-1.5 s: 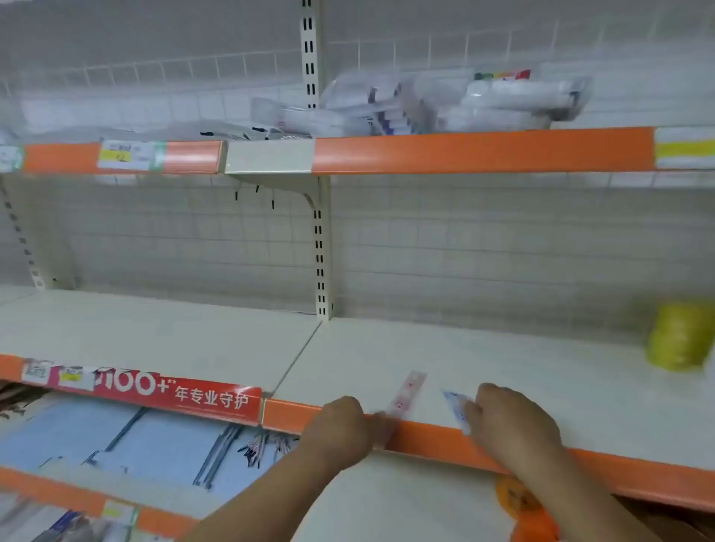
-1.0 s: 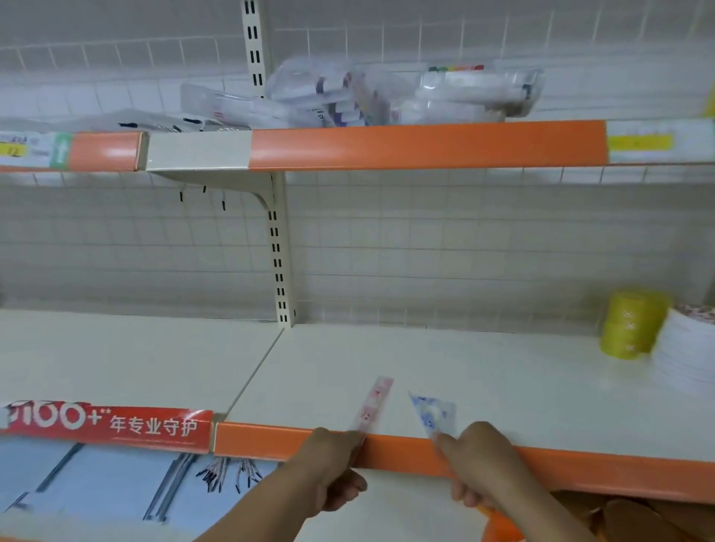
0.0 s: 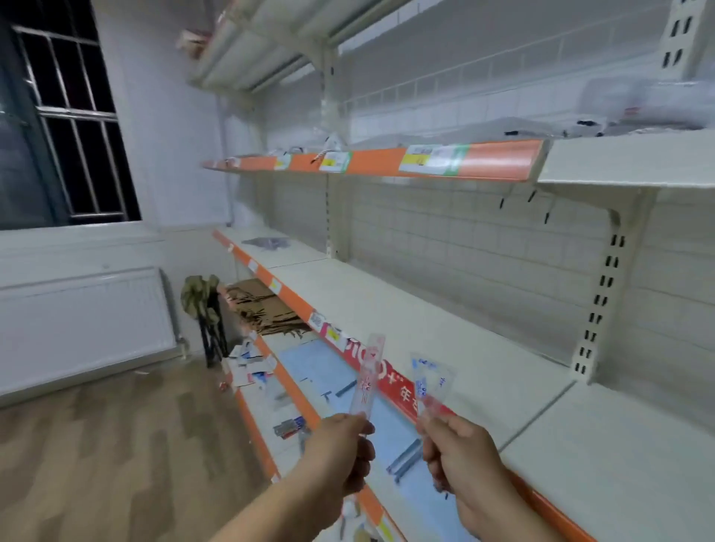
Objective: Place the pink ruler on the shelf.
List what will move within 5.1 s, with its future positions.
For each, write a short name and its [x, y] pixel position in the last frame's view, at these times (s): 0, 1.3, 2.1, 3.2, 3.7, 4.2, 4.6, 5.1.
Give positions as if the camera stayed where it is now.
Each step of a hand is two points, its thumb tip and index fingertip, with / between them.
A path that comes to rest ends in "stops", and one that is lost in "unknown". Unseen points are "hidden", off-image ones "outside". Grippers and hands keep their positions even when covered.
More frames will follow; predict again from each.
pink patterned straight ruler: [366, 380] [162, 273] [150, 232] [207, 216] [242, 223] [260, 235] [267, 237] [265, 242]
blue patterned triangle ruler: [430, 381] [208, 275] [180, 240] [224, 223] [253, 227] [268, 237] [277, 241] [277, 241]
left hand: [362, 421]/[372, 436] [160, 292]/[162, 298] [145, 243]/[147, 246] [204, 225]/[203, 226] [238, 230]/[238, 231] [255, 237]/[255, 241] [254, 248]/[270, 239] [256, 246]/[267, 242]
right hand: [421, 413]/[415, 428] [199, 280]/[193, 291] [172, 241]/[168, 250] [218, 225]/[213, 230] [248, 229]/[240, 231] [264, 241]/[256, 239] [266, 247]/[274, 247] [266, 246]/[272, 244]

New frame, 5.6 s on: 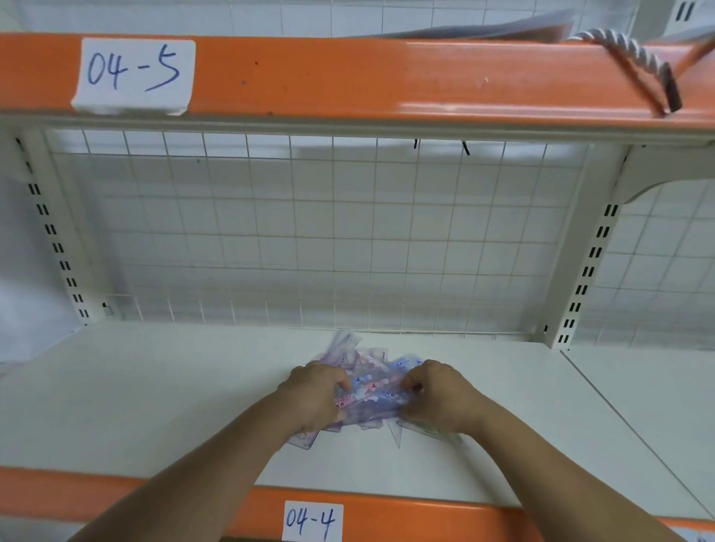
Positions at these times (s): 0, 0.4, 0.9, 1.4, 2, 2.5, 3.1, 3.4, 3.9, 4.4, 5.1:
pink patterned straight ruler: [360, 397] [365, 394] [358, 396] [348, 337] [350, 378] [375, 391] [532, 432] outside outside outside outside
left hand: [347, 413]/[353, 383] [341, 421]/[336, 391] [338, 407]/[340, 383] [347, 363]/[356, 363] [347, 389]/[332, 360] [322, 390]/[323, 374] [422, 409]/[430, 415] [608, 453]/[594, 438] outside outside outside
right hand: [400, 408]/[397, 392] [393, 392]/[394, 369] [384, 396]/[375, 387] [344, 380]/[365, 373] [408, 393]/[397, 372] [463, 439]/[443, 401] [605, 433]/[575, 397] outside outside outside outside

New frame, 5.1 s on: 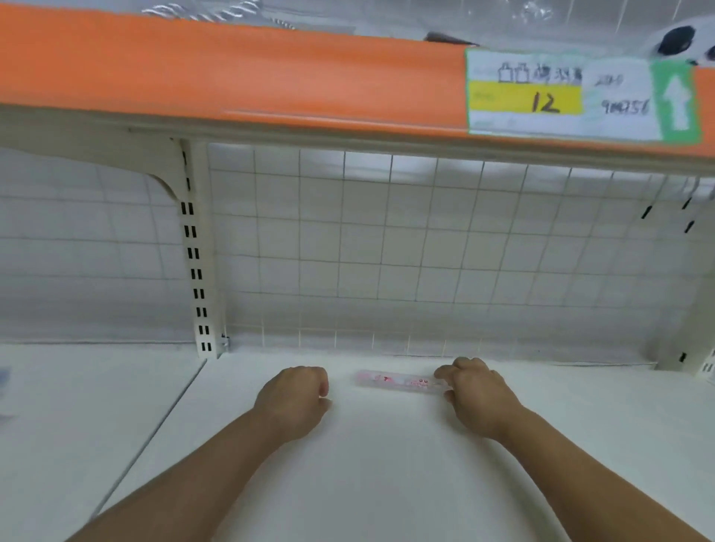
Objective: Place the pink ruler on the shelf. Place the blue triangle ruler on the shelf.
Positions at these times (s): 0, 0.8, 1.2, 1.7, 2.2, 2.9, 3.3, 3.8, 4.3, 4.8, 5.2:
pink patterned straight ruler: [404, 382] [398, 384] [396, 388] [413, 386] [425, 384] stops
left hand: [328, 389]/[325, 386] [360, 399]/[353, 399] [369, 397]/[365, 398] [354, 404]/[343, 402] [159, 451]/[151, 452] outside outside outside outside outside outside
right hand: [449, 386]/[434, 372] [446, 382]/[427, 372] [455, 390]/[431, 390] [417, 379]/[403, 368] [229, 397]/[230, 394] outside outside outside outside outside outside

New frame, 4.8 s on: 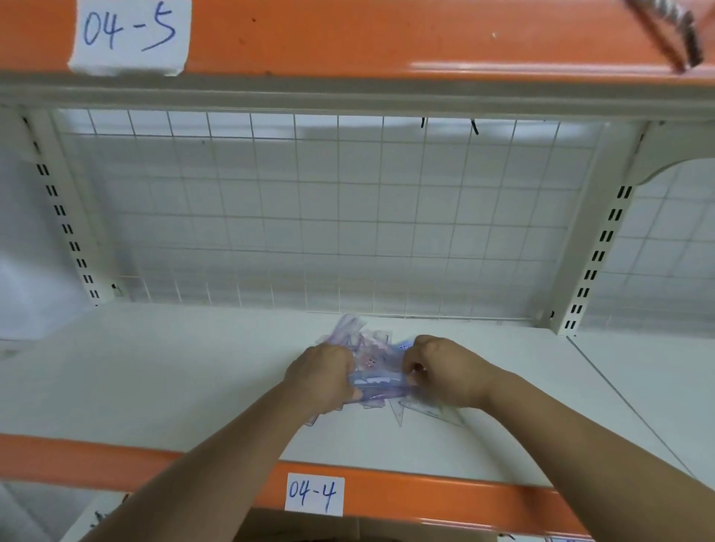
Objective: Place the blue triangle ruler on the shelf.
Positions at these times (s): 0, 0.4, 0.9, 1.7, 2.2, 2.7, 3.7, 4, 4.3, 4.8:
blue patterned triangle ruler: [391, 363] [411, 312] [390, 305] [369, 350] [393, 378] [482, 401] outside outside outside outside
left hand: [355, 391]/[346, 382] [389, 356]/[375, 345] [359, 311]/[356, 322] [345, 337]/[352, 352] [337, 381]/[346, 373] [404, 381]/[413, 381] outside outside/[706, 381] [704, 372]/[686, 372] outside
right hand: [417, 373]/[410, 378] [411, 327]/[419, 324] [403, 299]/[396, 311] [404, 350]/[398, 331] [432, 375]/[425, 350] [518, 407]/[513, 373] outside outside outside outside

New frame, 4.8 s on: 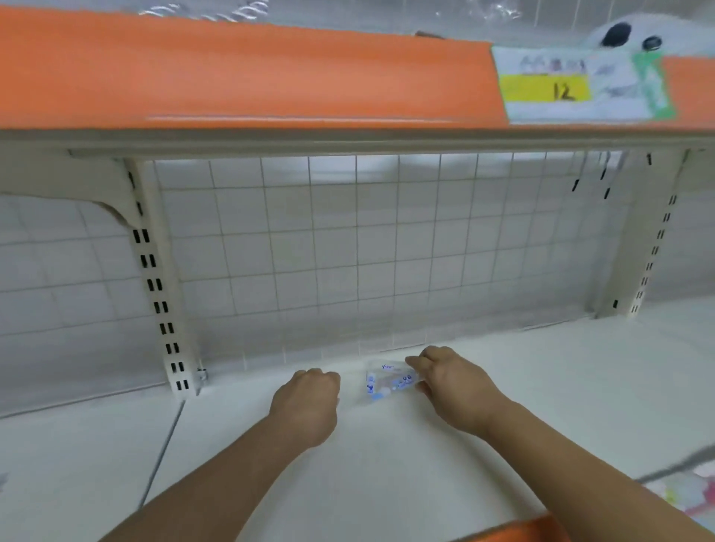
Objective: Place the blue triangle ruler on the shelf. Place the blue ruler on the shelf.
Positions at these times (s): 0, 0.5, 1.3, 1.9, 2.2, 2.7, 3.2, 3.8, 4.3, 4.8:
blue patterned triangle ruler: [388, 379] [497, 364] [500, 360] [510, 356] stops
left hand: [329, 388]/[332, 390] [447, 379]/[444, 376] [441, 382]/[438, 377] [399, 391]/[396, 385] [246, 474]/[241, 463] outside outside outside outside outside
right hand: [419, 374]/[408, 355] [529, 357]/[508, 342] [535, 354]/[521, 361] [452, 359]/[450, 361] [308, 428]/[311, 415] outside outside outside outside outside

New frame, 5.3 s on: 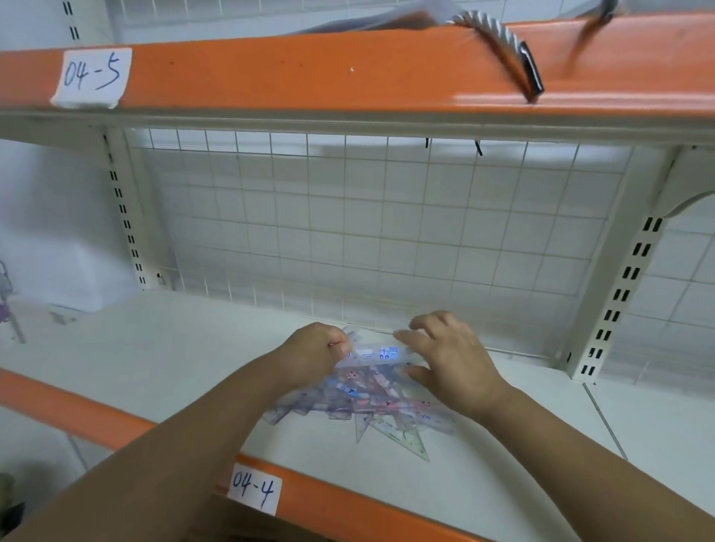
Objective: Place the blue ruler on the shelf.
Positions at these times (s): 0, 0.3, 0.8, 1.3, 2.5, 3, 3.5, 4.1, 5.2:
blue patterned straight ruler: [374, 354] [378, 354] [435, 339] [386, 366] outside outside outside outside outside
left hand: [347, 342]/[349, 359] [361, 356]/[357, 350] [376, 360]/[368, 350] [343, 367]/[350, 358] [671, 478]/[663, 477] outside outside outside outside
right hand: [410, 380]/[402, 338] [419, 369]/[407, 347] [387, 343]/[386, 357] [410, 370]/[402, 347] outside outside outside outside outside

